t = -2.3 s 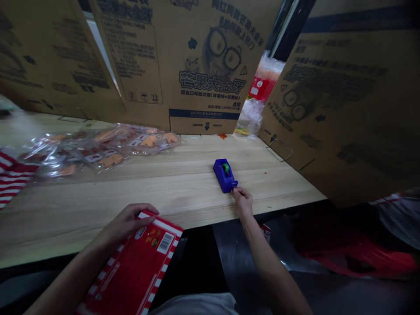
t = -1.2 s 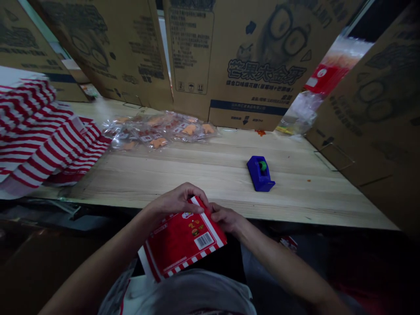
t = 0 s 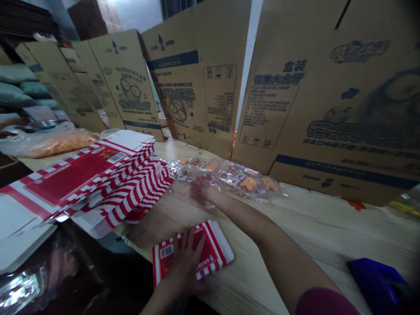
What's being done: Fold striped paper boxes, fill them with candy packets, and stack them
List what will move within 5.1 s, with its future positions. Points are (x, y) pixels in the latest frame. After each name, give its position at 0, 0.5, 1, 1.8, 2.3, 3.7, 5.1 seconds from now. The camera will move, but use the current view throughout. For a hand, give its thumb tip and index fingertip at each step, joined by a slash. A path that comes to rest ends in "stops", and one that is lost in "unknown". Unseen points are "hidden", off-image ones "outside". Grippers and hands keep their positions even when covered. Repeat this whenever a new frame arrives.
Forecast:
red striped paper box: (190, 254) (184, 275) (205, 283) (218, 289) outside outside outside
clear candy packet: (205, 192) (195, 200) (289, 300) (258, 277) hidden hidden hidden
left hand: (205, 295)/(204, 236) (194, 302)/(198, 247) (220, 313)/(224, 255) outside/(234, 264) outside/(232, 265) outside outside

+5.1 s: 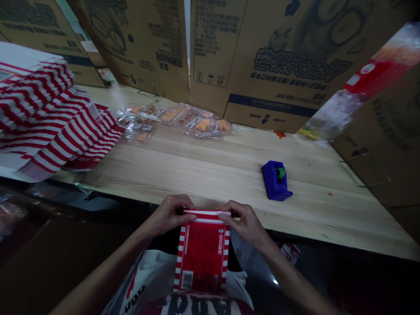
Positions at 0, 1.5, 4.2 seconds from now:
red striped paper box: (203, 252) (218, 223) hidden
left hand: (196, 214)/(196, 218) (213, 187)/(207, 187) unknown
right hand: (220, 213)/(220, 217) (291, 199)/(290, 204) unknown

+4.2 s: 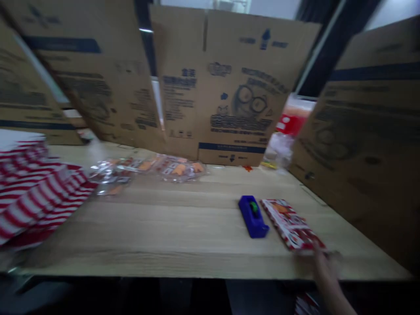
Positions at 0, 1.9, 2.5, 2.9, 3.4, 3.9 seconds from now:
bundle of flat striped boxes: hidden outside outside outside (31, 214) (132, 223)

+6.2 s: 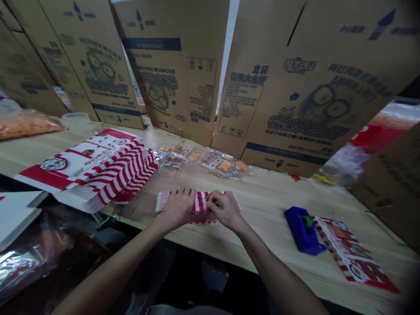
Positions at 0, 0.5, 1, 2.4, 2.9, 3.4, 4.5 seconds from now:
bundle of flat striped boxes: (198, 206) (204, 205) (202, 204) hidden (167, 206) stops
red striped paper box: hidden hidden hidden hidden (164, 200) (162, 201) (257, 238)
right hand: (210, 203)/(210, 207) (237, 199)/(238, 201) unknown

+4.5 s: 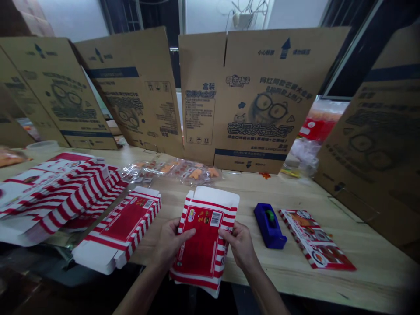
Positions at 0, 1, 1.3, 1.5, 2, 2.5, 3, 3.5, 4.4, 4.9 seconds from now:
red striped paper box: (203, 239) (186, 253) (186, 250) (190, 254) (193, 259) (193, 260) (196, 262) (192, 261) (194, 263) (194, 265)
left hand: (197, 229)/(195, 223) (179, 225)/(182, 220) (179, 220)/(176, 208) (183, 225)/(183, 213) (185, 221)/(185, 222) (186, 223)/(189, 224) unknown
right hand: (218, 230)/(216, 222) (199, 253)/(197, 250) (204, 232)/(212, 217) (207, 227)/(211, 214) (212, 222)/(213, 212) (210, 224)/(212, 227) (204, 221)/(206, 221) (206, 224)/(203, 230) (205, 227)/(210, 232) (209, 234)/(205, 234)

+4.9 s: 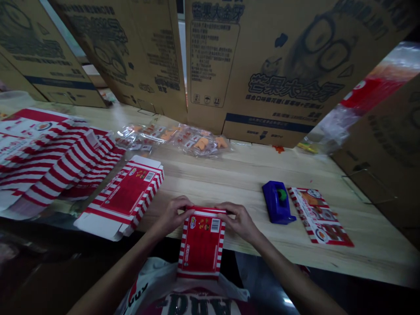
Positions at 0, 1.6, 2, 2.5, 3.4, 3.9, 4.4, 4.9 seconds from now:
red striped paper box: (202, 242) (194, 225) (188, 240) (199, 238) (197, 208) (195, 210) (190, 200) (192, 205)
clear candy packet: (198, 143) (198, 143) (198, 143) (198, 143) (198, 143) (209, 158) (239, 202) (237, 210)
left hand: (193, 211)/(195, 210) (208, 188)/(206, 185) (218, 206)/(217, 204) (222, 214)/(223, 212) (197, 231)/(203, 192) (198, 231)/(203, 194) (196, 216)/(195, 185) (200, 223)/(200, 190)

